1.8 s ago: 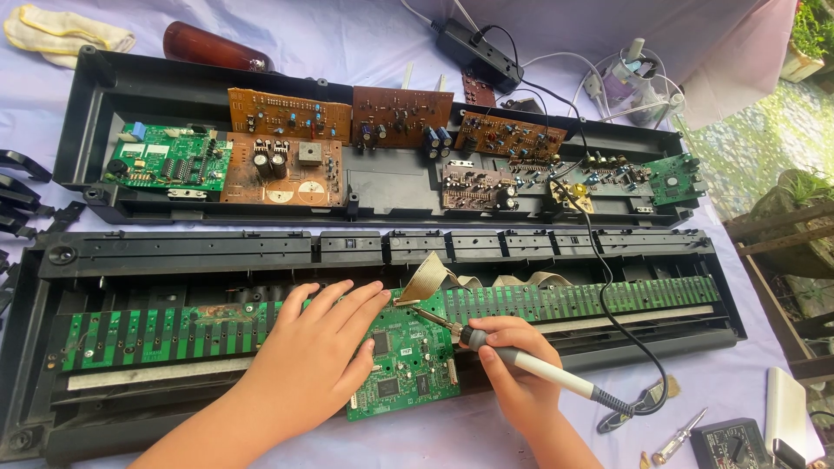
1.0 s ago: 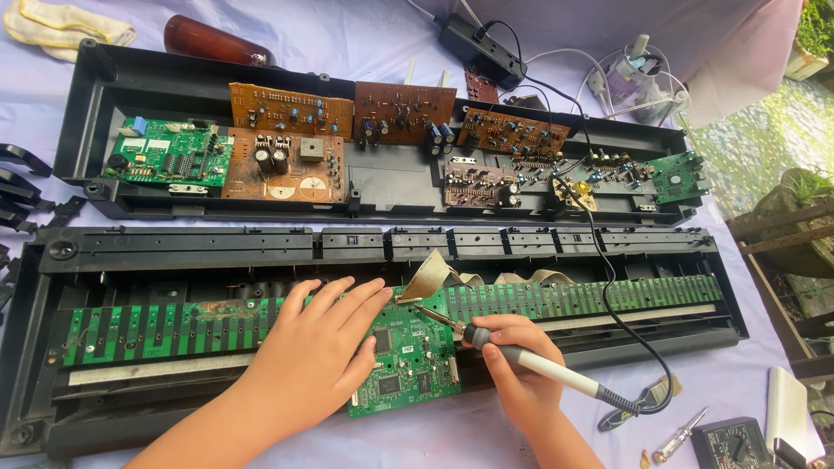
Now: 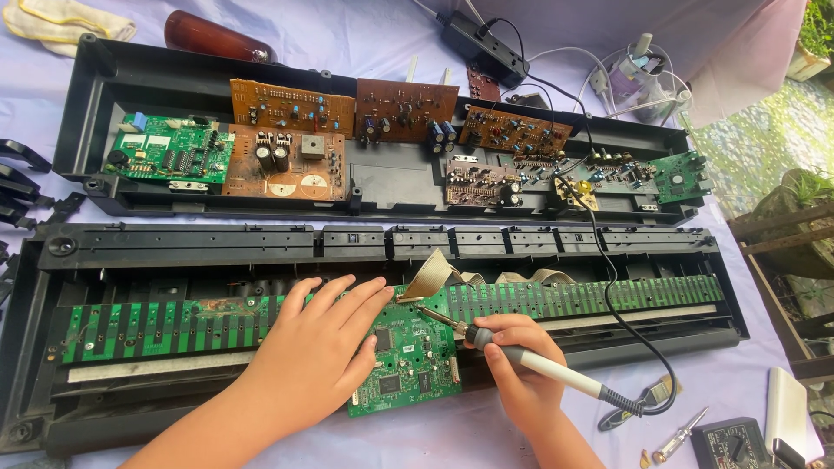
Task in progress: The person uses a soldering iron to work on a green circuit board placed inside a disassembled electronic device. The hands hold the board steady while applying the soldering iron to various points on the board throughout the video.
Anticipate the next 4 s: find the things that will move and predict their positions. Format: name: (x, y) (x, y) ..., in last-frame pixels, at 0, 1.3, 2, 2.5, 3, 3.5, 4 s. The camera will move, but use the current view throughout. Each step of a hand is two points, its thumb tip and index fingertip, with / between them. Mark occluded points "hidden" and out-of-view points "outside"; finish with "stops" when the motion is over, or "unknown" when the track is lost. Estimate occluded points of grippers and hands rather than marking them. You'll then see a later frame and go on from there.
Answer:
white and grey soldering iron: (528, 358) (532, 360) (531, 359) (519, 367) (498, 375) stops
right hand: (491, 346)/(495, 343) (495, 345)/(499, 343) (494, 344)/(499, 344) (482, 357)/(486, 350) (461, 364)/(455, 355) stops

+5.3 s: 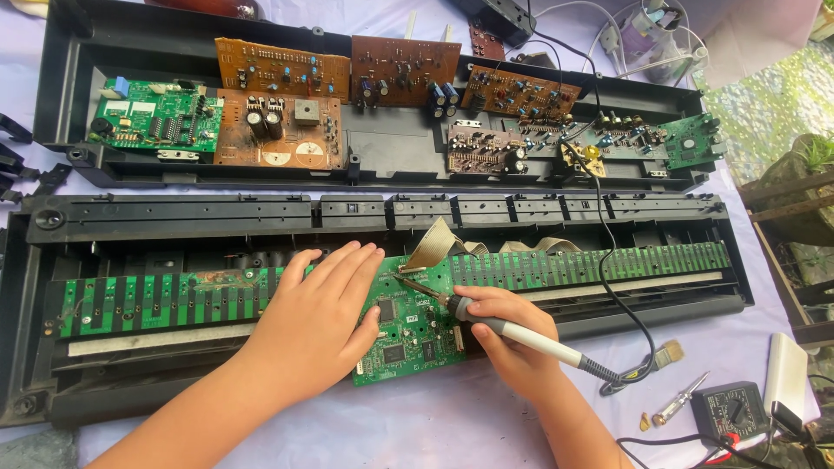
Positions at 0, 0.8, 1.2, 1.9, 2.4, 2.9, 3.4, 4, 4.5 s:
white and grey soldering iron: (513, 332) (509, 334) (514, 332) (512, 332) (534, 331) (535, 329) (554, 322) stops
right hand: (476, 323)/(471, 313) (471, 322)/(469, 317) (476, 322)/(471, 314) (473, 322)/(469, 315) (504, 319)/(497, 311) (501, 317)/(495, 309) (531, 309)/(529, 304) (516, 311)/(515, 307) (521, 309)/(519, 306)

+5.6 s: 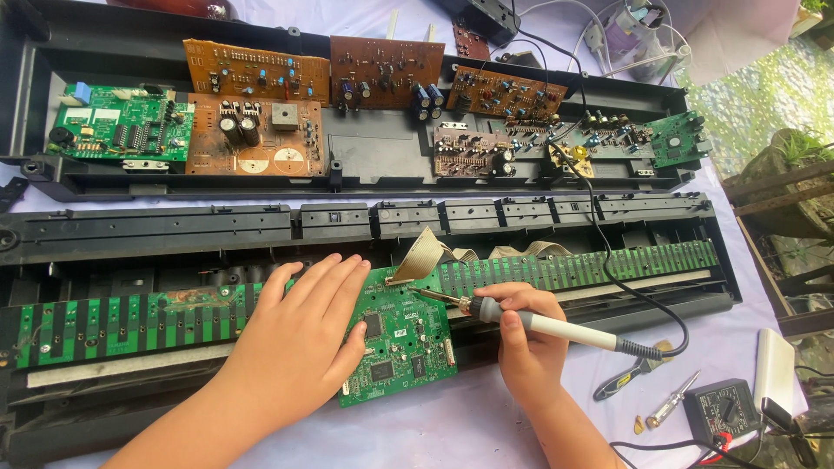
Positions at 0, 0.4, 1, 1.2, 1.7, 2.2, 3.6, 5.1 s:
white and grey soldering iron: (538, 323) (538, 322) (543, 321) (546, 319) (542, 319) (549, 318) (527, 332) (517, 349)
right hand: (509, 311)/(507, 309) (508, 310)/(507, 308) (514, 307)/(513, 305) (516, 306)/(515, 304) (512, 306)/(511, 305) (519, 304)/(520, 302) (493, 327)/(492, 321) (480, 344)/(478, 342)

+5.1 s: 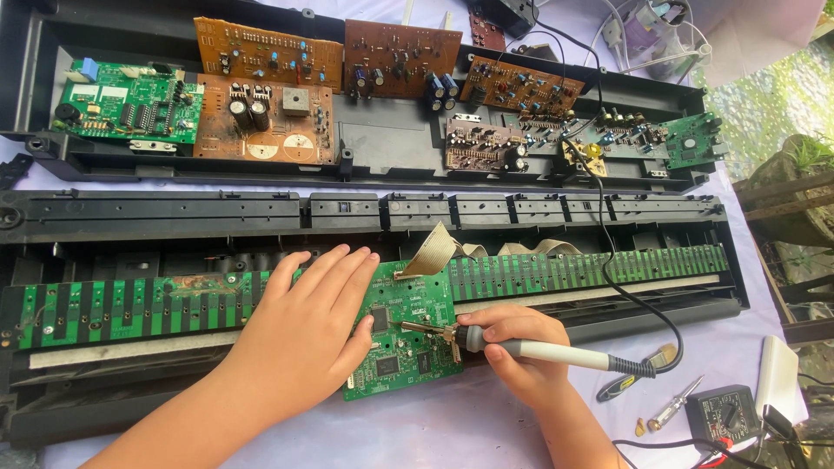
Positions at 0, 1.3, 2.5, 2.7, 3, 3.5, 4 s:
white and grey soldering iron: (528, 349) (491, 330) (485, 301) (488, 299) (495, 298) (486, 301) (500, 290)
left hand: (370, 321)/(375, 261) (342, 288)/(354, 238) (337, 306)/(352, 256) (338, 307)/(353, 257) stops
right hand: (490, 343)/(488, 340) (454, 325)/(454, 322) (457, 300)/(462, 286) (462, 295)/(465, 284) (470, 293)/(474, 284) (452, 296)/(459, 282) (470, 280)/(474, 279)

